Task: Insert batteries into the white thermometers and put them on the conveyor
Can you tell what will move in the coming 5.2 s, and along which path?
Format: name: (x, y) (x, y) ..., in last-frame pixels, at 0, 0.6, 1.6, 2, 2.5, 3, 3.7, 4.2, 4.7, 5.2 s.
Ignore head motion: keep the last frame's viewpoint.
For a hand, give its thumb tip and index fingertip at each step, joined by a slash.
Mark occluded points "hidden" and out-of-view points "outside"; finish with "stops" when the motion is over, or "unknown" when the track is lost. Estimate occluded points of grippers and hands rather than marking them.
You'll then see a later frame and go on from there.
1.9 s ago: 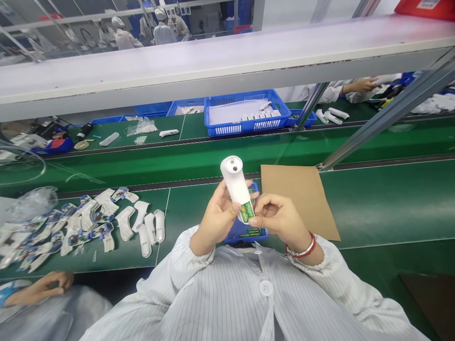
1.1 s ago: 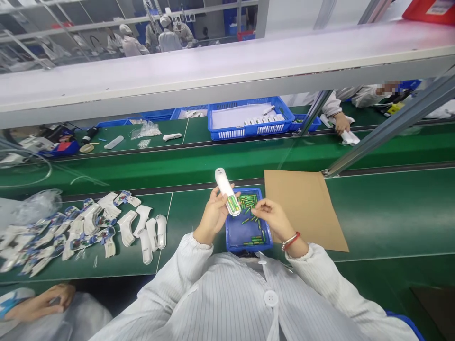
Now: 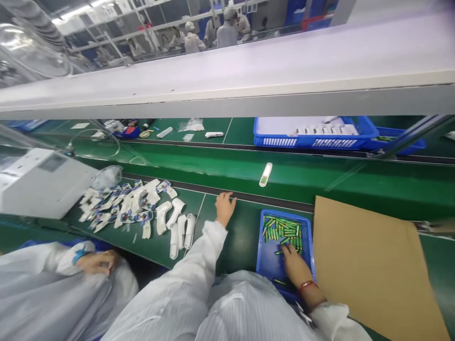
white thermometer: (190, 230) (206, 223) outside outside (330, 340) (331, 340) (312, 310) (308, 316) outside outside
green battery: hidden (280, 251) outside outside outside outside (307, 311) (291, 301) (303, 330) (304, 326)
green battery: hidden hidden hidden hidden hidden hidden hidden hidden (326, 287) (315, 330)
left hand: (234, 198)/(232, 193) (208, 219)/(210, 217) outside/(299, 256) outside/(312, 266) (316, 305)/(293, 239) (314, 300)/(293, 235) (302, 276)/(278, 226) (285, 261)/(269, 219) (296, 286)/(267, 225) (294, 289)/(264, 230)
right hand: (290, 257)/(280, 246) (285, 257)/(278, 247) outside outside outside outside (315, 324)/(304, 309) (278, 271)/(282, 271) (327, 296)/(322, 273) outside

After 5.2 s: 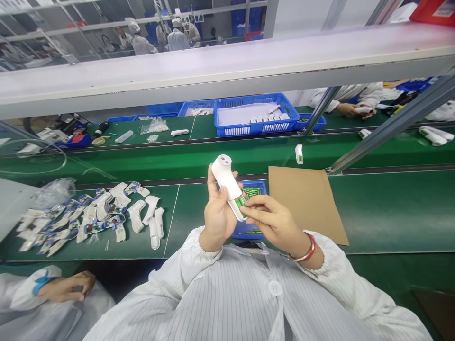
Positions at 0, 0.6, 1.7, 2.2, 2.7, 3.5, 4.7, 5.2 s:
white thermometer: (229, 187) (240, 192) (210, 157) (219, 161) stops
white thermometer: (159, 222) (159, 222) (159, 222) (160, 220) (180, 206) (239, 191) stops
left hand: (228, 184)/(213, 165) (236, 187)/(229, 170) (214, 161)/(207, 162) (167, 220)/(161, 214) (179, 203)/(178, 201) (231, 181)/(246, 180) (235, 182)/(247, 179) (233, 184)/(247, 183)
right hand: (252, 216)/(238, 211) (245, 215)/(257, 208) (257, 222)/(251, 225) (257, 220)/(249, 221) (250, 214)/(246, 206) (259, 211)/(256, 198) (251, 207)/(251, 203) (245, 213)/(239, 208)

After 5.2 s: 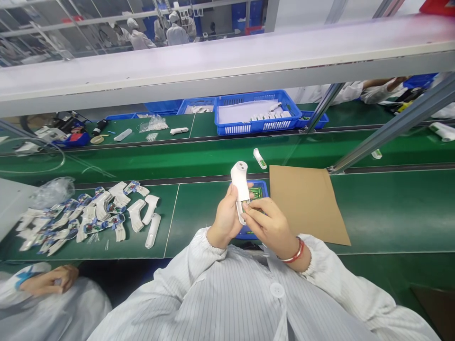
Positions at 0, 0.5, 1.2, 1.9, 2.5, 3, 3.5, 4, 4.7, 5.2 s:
white thermometer: (241, 191) (238, 190) (236, 192) (230, 187) (230, 186) (234, 188) (231, 186) (237, 189) (206, 161) (215, 159)
green battery: (245, 206) (243, 203) (239, 204) (233, 207) (235, 205) (238, 206) (238, 204) (240, 205) hidden hidden
green battery: hidden hidden hidden hidden (252, 202) (248, 201) (242, 202) (244, 202) hidden hidden
left hand: (235, 185)/(249, 184) (233, 185)/(244, 182) (229, 184)/(242, 184) (221, 181)/(232, 176) (222, 181)/(232, 175) (226, 182)/(237, 177) (223, 182)/(236, 177) (230, 184)/(244, 185) (211, 164)/(210, 167) (202, 167)/(197, 166)
right hand: (247, 215)/(241, 209) (246, 208)/(244, 202) (253, 199)/(246, 195) (249, 226)/(248, 225) (254, 210)/(252, 198) (256, 209)/(251, 205) (246, 211)/(242, 209) (241, 207)/(252, 204) (255, 230)/(250, 229) (257, 224)/(253, 231)

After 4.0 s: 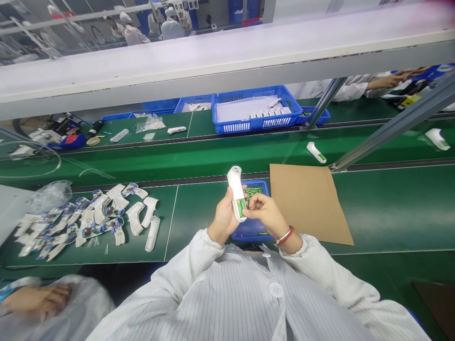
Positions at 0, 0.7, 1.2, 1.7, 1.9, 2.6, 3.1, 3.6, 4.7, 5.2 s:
white thermometer: (237, 193) (205, 161) (214, 160) stops
white thermometer: (152, 234) (152, 234) (152, 234) (153, 230) (162, 222) (228, 200) (236, 199) (237, 195) (229, 193) (227, 192)
green battery: hidden hidden hidden hidden hidden (258, 210) (249, 228) (242, 215) (233, 206) (232, 207)
left hand: (230, 187)/(244, 187) (209, 164)/(209, 167) (201, 168)/(195, 167) (156, 230)/(152, 227) (158, 216)/(164, 215) (217, 187)/(232, 185) (229, 198)/(231, 181) (233, 190)/(233, 177) (224, 184)/(225, 179) (222, 184)/(223, 175)
right hand: (241, 212)/(252, 208) (256, 231)/(251, 230) (258, 225)/(254, 231) unknown

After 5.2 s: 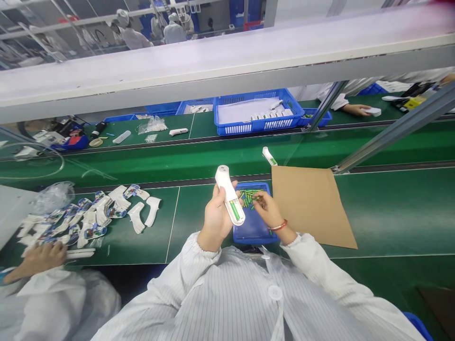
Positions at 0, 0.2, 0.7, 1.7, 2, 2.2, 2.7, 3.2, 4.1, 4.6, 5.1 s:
white thermometer: (230, 194) (233, 194) (229, 193) (231, 177) (218, 182) (184, 174) (229, 193) (235, 195) (215, 164) (225, 160) (225, 160)
green battery: (255, 198) (248, 202) (241, 208) (266, 202) (276, 205) (273, 205) (252, 200) (244, 214) hidden hidden hidden
left hand: (225, 186)/(226, 178) (228, 186)/(228, 177) (228, 188)/(223, 178) (229, 184)/(224, 173) (209, 182)/(213, 175) (198, 179)/(196, 170) (224, 184)/(228, 177) (231, 191)/(234, 183) (220, 164)/(219, 167) (225, 154)/(220, 160) (202, 247)/(202, 236)
right hand: (255, 202)/(251, 199) (262, 212)/(250, 207) (252, 218)/(238, 217) (271, 214)/(262, 200) (273, 216)/(270, 207) (269, 212)/(266, 205) (255, 206)/(250, 201) (245, 222)/(242, 215) (265, 211)/(270, 219) unknown

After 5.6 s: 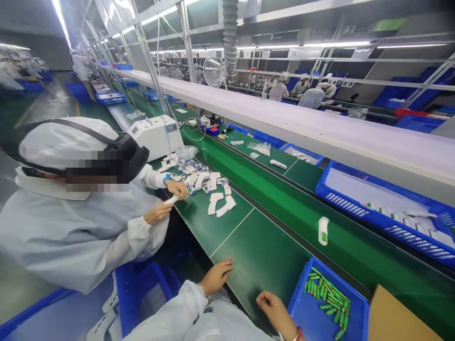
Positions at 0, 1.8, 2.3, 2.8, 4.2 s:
white thermometer: hidden hidden hidden (175, 330) (253, 236)
left hand: (228, 274)/(236, 269) (178, 340)/(173, 338) (194, 334)/(191, 337) (178, 328)/(176, 329) (250, 238)/(248, 232)
right hand: (257, 298)/(259, 306) (242, 272)/(244, 271) unknown

